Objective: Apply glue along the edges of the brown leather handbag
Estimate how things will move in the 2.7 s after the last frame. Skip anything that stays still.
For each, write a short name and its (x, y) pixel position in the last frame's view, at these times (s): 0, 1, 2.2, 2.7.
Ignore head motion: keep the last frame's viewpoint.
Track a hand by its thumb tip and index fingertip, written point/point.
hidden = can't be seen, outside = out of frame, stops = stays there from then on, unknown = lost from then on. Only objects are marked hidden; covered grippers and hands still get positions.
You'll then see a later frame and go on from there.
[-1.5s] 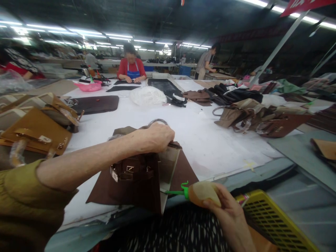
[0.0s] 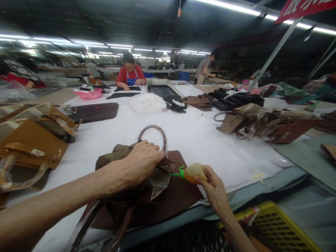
brown leather handbag: (142, 185) (141, 189) (139, 193) (138, 194)
glue bottle with green nozzle: (194, 174) (196, 186) (195, 190) (195, 191)
left hand: (156, 160)/(157, 162) (154, 171)/(157, 171) (154, 181)/(156, 182) (153, 185)/(156, 184)
right hand: (196, 176)/(197, 167) (199, 187)/(200, 177) (197, 192)/(198, 181) (198, 191)/(197, 182)

